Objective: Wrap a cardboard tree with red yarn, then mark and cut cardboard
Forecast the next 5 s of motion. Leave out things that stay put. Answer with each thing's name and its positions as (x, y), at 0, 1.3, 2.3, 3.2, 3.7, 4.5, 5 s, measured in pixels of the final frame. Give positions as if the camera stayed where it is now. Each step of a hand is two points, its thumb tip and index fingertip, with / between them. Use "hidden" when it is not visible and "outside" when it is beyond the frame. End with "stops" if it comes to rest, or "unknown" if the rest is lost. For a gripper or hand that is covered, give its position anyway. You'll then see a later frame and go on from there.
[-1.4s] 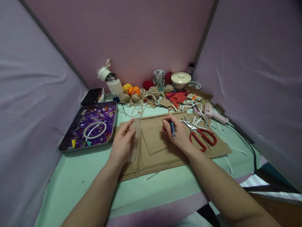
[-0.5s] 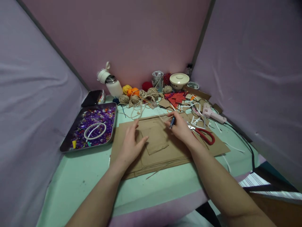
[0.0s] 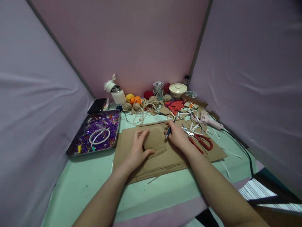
red-handled scissors: (199, 139) (192, 135) (175, 125) (168, 125) (168, 125) (159, 144) (159, 144)
small cardboard piece: (154, 141) (146, 137) (141, 136) (148, 139) (147, 136) (133, 130) (134, 131)
left hand: (152, 150)/(149, 129) (143, 137)/(137, 128) (139, 136)/(137, 130) (144, 138)/(143, 133) (147, 139)/(149, 137) (134, 133)/(135, 126) (135, 134)/(136, 127)

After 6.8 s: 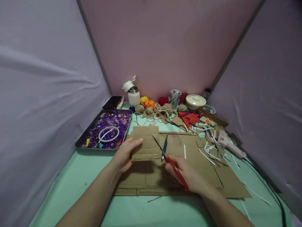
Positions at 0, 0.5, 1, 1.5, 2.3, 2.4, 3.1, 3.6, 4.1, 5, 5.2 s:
red-handled scissors: (170, 162) (168, 165) (168, 165) (168, 164) (167, 166) (167, 166) (166, 167) (166, 168) (167, 168) (170, 157) (178, 149)
small cardboard piece: (146, 143) (147, 150) (147, 150) (147, 150) (149, 156) (149, 156) (148, 156) (150, 163) (150, 163) (149, 165) (150, 171)
left hand: (145, 141)/(147, 137) (150, 147)/(152, 141) (151, 145)/(151, 141) (147, 141)/(150, 140) (151, 144)/(153, 146) (151, 144)/(153, 145) (149, 143)/(152, 143) (153, 149)/(155, 150) (153, 148)/(154, 150) (155, 150)/(156, 151) (158, 156)/(160, 157)
right hand: (163, 163)/(169, 171) (161, 171)/(165, 173) (162, 167)/(165, 175) (160, 166)/(166, 174) (161, 168)/(162, 175) (160, 167)/(162, 175) (157, 169)/(161, 175) (157, 169)/(160, 176) (159, 168)/(163, 177) (164, 157)/(166, 167) (167, 151)/(170, 157)

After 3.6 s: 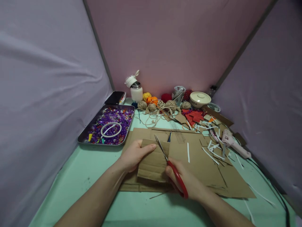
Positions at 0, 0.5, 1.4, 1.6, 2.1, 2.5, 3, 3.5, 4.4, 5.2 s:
red-handled scissors: (171, 165) (171, 166) (174, 155) (183, 147) (201, 141) (190, 144) (190, 145) (188, 156) (173, 164) (173, 165)
small cardboard piece: (154, 160) (153, 160) (153, 162) (154, 168) (170, 144) (163, 142) (162, 139) (150, 135) stops
left hand: (157, 146)/(159, 147) (157, 146)/(158, 147) (159, 147)/(160, 148) (162, 154)/(164, 154) (151, 135)/(159, 142) (161, 148)/(163, 144) (167, 155)/(171, 153) (155, 141)/(159, 145) stops
right hand: (162, 166)/(164, 173) (163, 166)/(167, 175) (168, 154)/(170, 164) (172, 148)/(174, 155) (186, 139)/(188, 141) (176, 145)/(181, 144) (176, 146)/(180, 146) (183, 160)/(174, 156) (174, 175)/(166, 172) (172, 176)/(166, 174)

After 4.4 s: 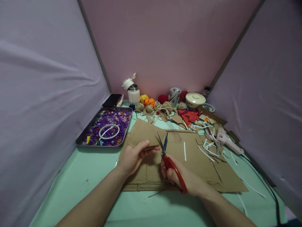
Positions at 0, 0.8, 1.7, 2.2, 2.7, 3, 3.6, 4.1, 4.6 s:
small cardboard piece: (145, 134) (146, 135) (146, 135) (148, 138) (150, 139) (150, 139) (151, 139) (154, 144) (152, 145)
left hand: (150, 141)/(155, 144) (151, 142)/(156, 143) (151, 142)/(154, 144) (151, 142)/(154, 140) (153, 144)/(156, 143) (153, 143)/(157, 144) (149, 143)/(149, 141) (153, 146)/(152, 144) (147, 142)/(146, 147)
right hand: (169, 172)/(162, 170) (167, 173)/(163, 172) (165, 164)/(167, 172) (163, 165)/(165, 171) unknown

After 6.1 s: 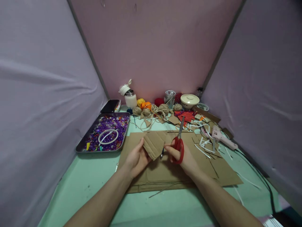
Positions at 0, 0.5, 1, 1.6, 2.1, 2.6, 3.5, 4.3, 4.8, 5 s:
red-handled scissors: (178, 142) (180, 140) (182, 139) (178, 141) (178, 142) (177, 142) (178, 141) (175, 146) (168, 158) (167, 160)
small cardboard piece: (155, 144) (160, 142) (156, 141) (157, 140) (157, 141) (156, 140) (156, 141) (147, 135) (139, 133) (143, 135)
left hand: (145, 138)/(153, 137) (154, 147)/(157, 144) (151, 144)/(153, 143) (150, 143)/(153, 141) (149, 144)/(152, 141) (153, 149)/(155, 142) (149, 143)/(149, 142) (141, 137)/(139, 136) (139, 136)/(135, 131) (144, 141)/(138, 129)
right hand: (166, 146)/(172, 146) (168, 145)/(173, 143) (170, 141)/(175, 142) (166, 146)/(172, 144) (166, 147)/(172, 145) (165, 147)/(171, 145) (165, 147)/(171, 146) (167, 149)/(169, 150) (165, 165)/(164, 165) (162, 168)/(164, 168)

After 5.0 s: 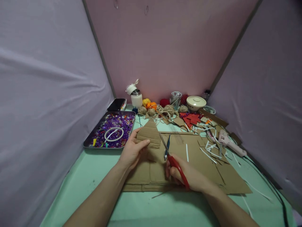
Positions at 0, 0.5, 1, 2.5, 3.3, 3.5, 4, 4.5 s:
red-handled scissors: (173, 161) (171, 166) (170, 167) (171, 168) (171, 169) (170, 169) (171, 168) (172, 167)
small cardboard piece: (149, 134) (148, 135) (152, 141) stops
left hand: (150, 140)/(144, 128) (149, 139)/(147, 133) (151, 140)/(152, 134) (151, 140)/(152, 135) (153, 141)/(153, 136) (152, 141)/(153, 135) (152, 141)/(153, 134) (151, 141)/(152, 137)
right hand: (168, 168)/(169, 169) (164, 177)/(168, 176) (170, 179)/(168, 178) (166, 186)/(168, 178) (165, 184)/(168, 178) (164, 182)/(169, 179) (164, 174)/(172, 179) (166, 171)/(173, 177)

